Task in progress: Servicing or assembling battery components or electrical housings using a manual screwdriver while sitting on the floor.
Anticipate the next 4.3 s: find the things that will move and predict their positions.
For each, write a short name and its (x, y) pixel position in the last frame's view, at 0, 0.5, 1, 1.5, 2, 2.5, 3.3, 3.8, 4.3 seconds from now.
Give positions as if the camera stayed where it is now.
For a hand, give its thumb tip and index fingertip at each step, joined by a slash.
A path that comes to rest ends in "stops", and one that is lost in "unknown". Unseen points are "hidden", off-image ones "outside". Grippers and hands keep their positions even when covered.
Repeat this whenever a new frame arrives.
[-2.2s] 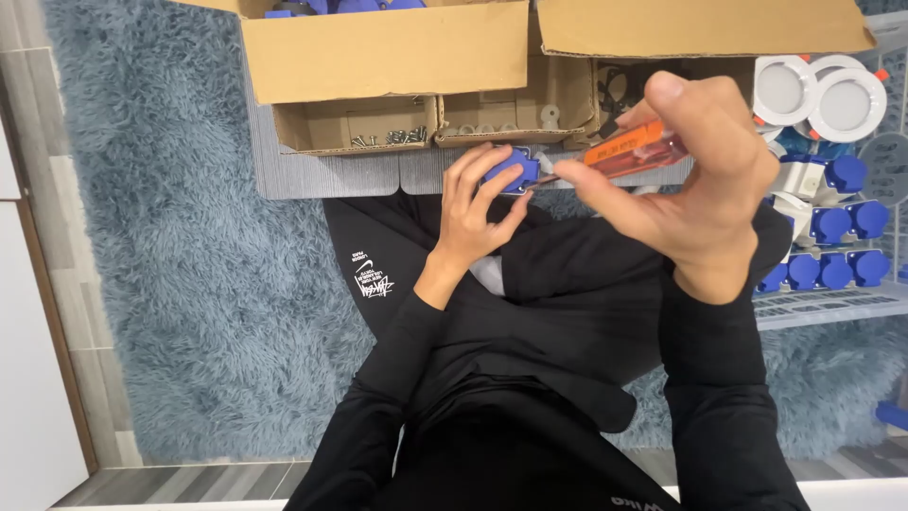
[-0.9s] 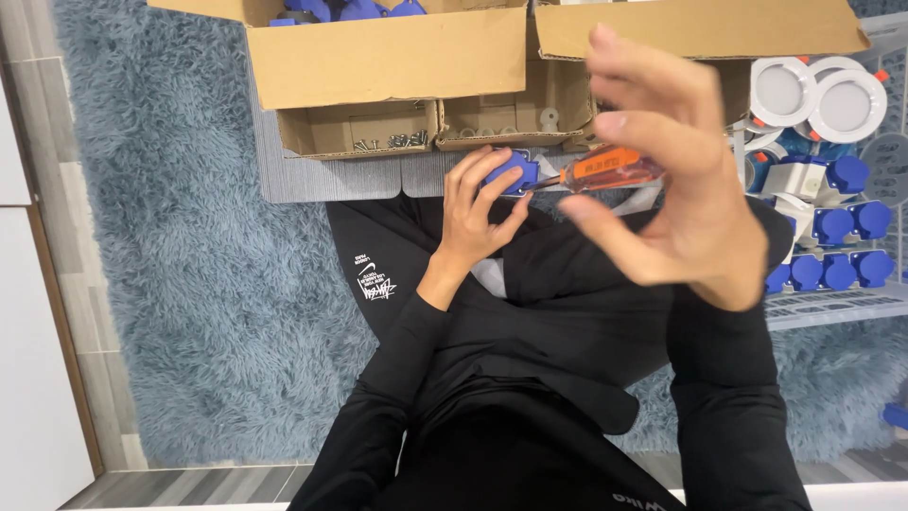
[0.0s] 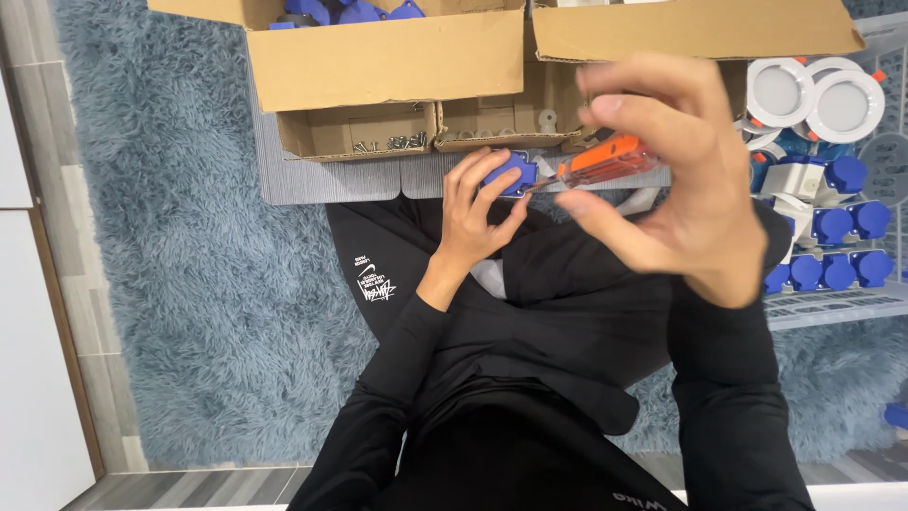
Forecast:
orange-handled screwdriver: (585, 168) (584, 159) (581, 159) (583, 154) (574, 167) (580, 165) (575, 166) (571, 174) (564, 172)
right hand: (557, 185)/(602, 104) (556, 173)/(599, 93) (580, 188)/(578, 97) (537, 151)/(586, 78) (587, 190)/(572, 104) (529, 149)/(587, 90) (540, 166)/(575, 98) (552, 195)/(556, 132) (540, 191)/(555, 125)

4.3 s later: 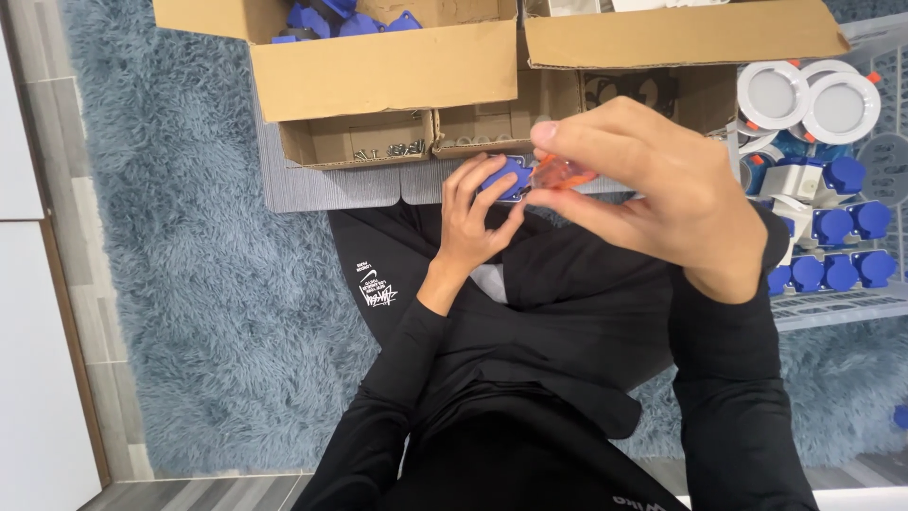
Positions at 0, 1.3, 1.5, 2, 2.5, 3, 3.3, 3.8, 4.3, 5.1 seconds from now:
orange-handled screwdriver: (555, 175) (507, 309) (483, 333) (490, 354) stops
assembled blue and white socket: (508, 179) (511, 174) (510, 175) (508, 192) (554, 237) (548, 236) (559, 239) (536, 242) (527, 256) (524, 253)
left hand: (519, 198)/(513, 174) (533, 198)/(524, 168) (531, 197)/(513, 164) (528, 204)/(507, 164) (545, 265)/(556, 230) (532, 250)/(536, 207) (555, 269)/(551, 226) (514, 241)/(529, 210) (540, 262)/(537, 215) (505, 244)/(521, 219)
right hand: (533, 193)/(544, 128) (540, 296)/(541, 281) (517, 334)/(516, 318) (537, 266)/(530, 244) (586, 222)/(555, 194) (558, 268)/(569, 223) (599, 239)/(566, 202) (546, 275)/(562, 213) (554, 245)/(541, 219) (561, 237)/(554, 205)

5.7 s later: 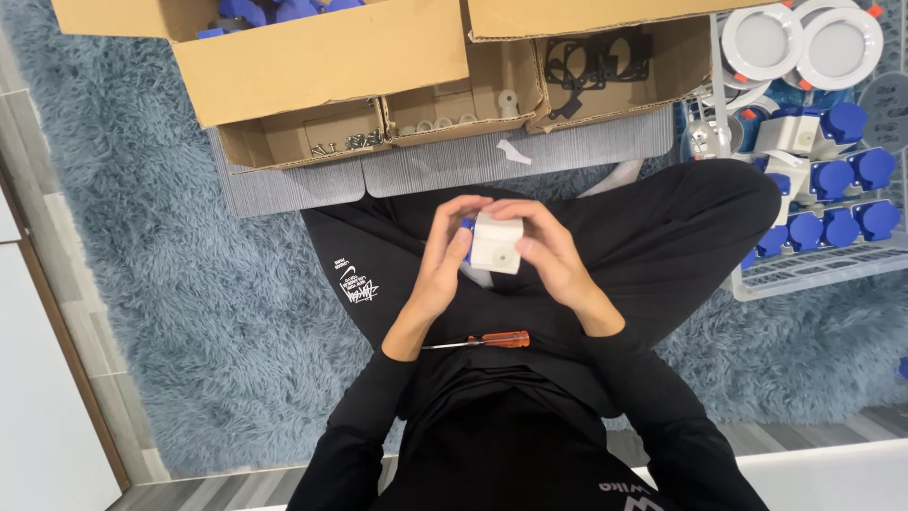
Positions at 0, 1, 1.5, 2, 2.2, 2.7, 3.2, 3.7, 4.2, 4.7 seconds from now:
assembled blue and white socket: (492, 243) (498, 236) (492, 247) (501, 253) (511, 240) (501, 244) (586, 239) (798, 132) (804, 126) hidden
left hand: (469, 228)/(480, 198) (494, 246)/(485, 199) (462, 242)/(482, 206) (527, 273)/(514, 229) (524, 287)/(495, 208) (486, 255)/(471, 203) (527, 278)/(530, 230) (527, 288)/(538, 257) (512, 288)/(524, 259) (333, 63)/(315, 5)
right hand: (519, 239)/(496, 212) (495, 253)/(497, 205) (476, 272)/(481, 233) (524, 235)/(490, 230) (510, 267)/(517, 204) (508, 271)/(511, 203) (587, 261)/(595, 206) (794, 136)/(846, 124) (779, 126)/(791, 136) (668, 151)/(702, 149)

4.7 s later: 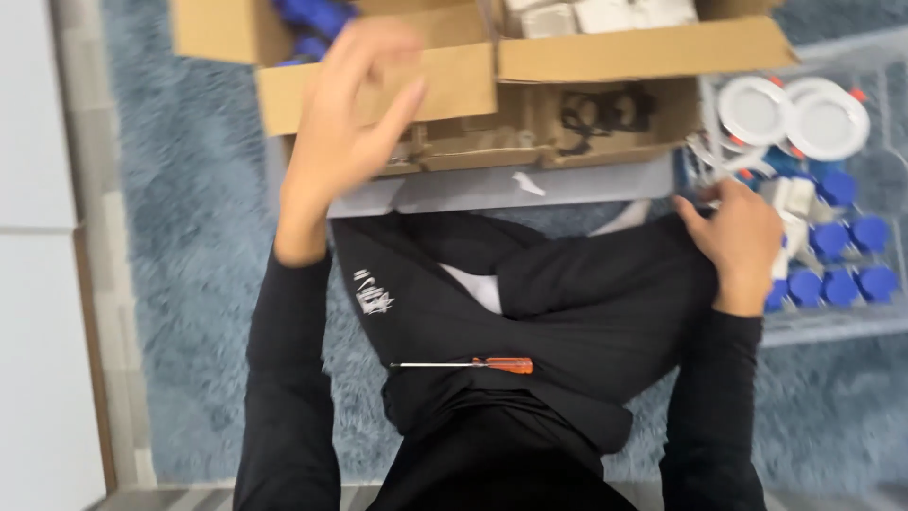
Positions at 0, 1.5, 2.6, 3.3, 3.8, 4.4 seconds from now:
blue socket front with black core: hidden hidden (395, 98) (465, 209) (480, 203) (481, 203)
left hand: (415, 90)/(412, 46) (422, 25)/outside (392, 128)/(370, 26) (471, 233)/(460, 194) (494, 221)/(462, 210) (490, 232)/(466, 188)
right hand: (683, 203)/(714, 204) (677, 203)/(705, 204) (716, 178)/(730, 168) (584, 126)/(585, 101) (605, 134)/(602, 104) (616, 145)/(622, 133)

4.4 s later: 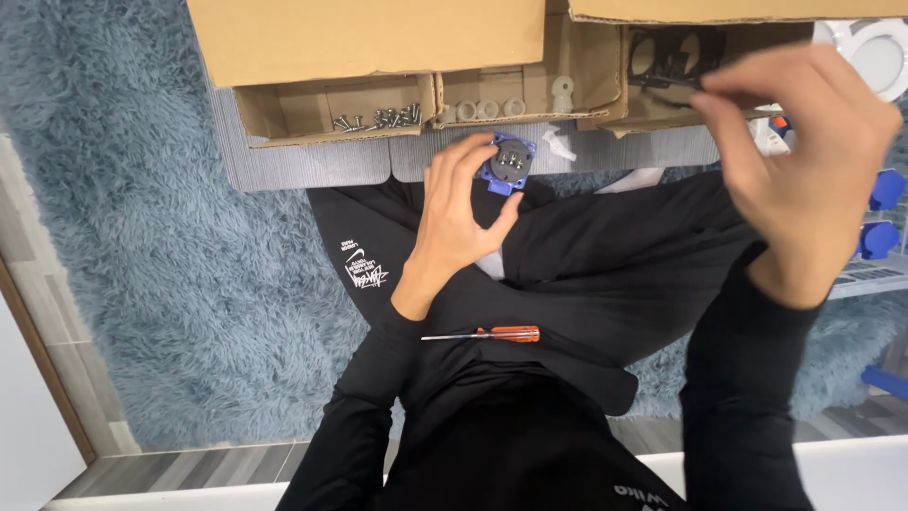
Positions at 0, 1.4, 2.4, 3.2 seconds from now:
black square gasket: (667, 82) (523, 151) stops
left hand: (516, 196)/(493, 147) (503, 163)/(514, 166) stops
right hand: (700, 96)/(717, 82) (546, 171)/(547, 164) (545, 159)/(544, 151) (545, 167)/(540, 166)

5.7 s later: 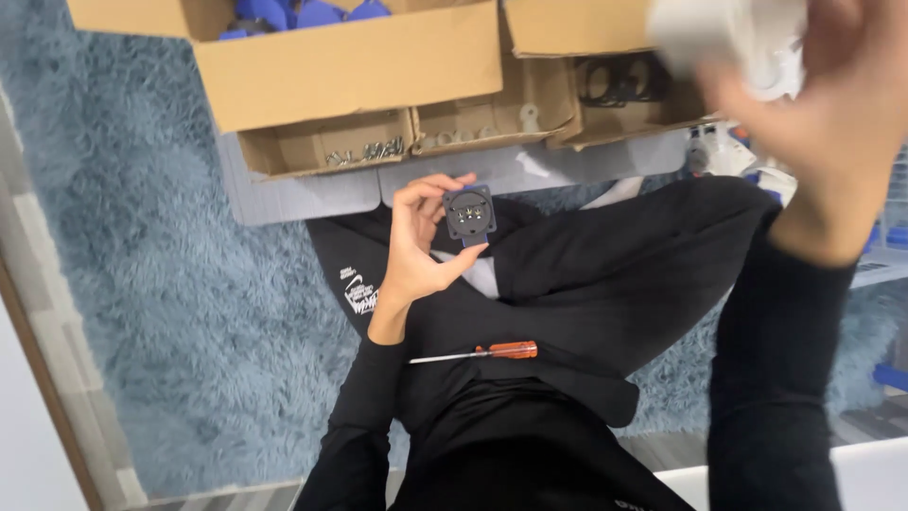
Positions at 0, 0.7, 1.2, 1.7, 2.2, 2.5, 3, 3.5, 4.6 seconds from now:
blue socket front with black core: (470, 216) (442, 250) (493, 249) (498, 243) (484, 260) (444, 249) (431, 246) (425, 242) (444, 249)
black square gasket: (470, 213) (447, 247) hidden hidden hidden hidden hidden hidden hidden
white socket housing box: hidden (513, 230) (513, 217) (511, 213) (487, 232) (451, 218) (442, 221) (438, 219) (455, 219)
left hand: (491, 244)/(441, 193) (464, 286)/(416, 224) (518, 272)/(481, 217) (527, 274)/(487, 216) (507, 281)/(483, 204) (463, 259)/(435, 206) (445, 255)/(427, 206) (440, 251)/(423, 203) (462, 256)/(440, 203)

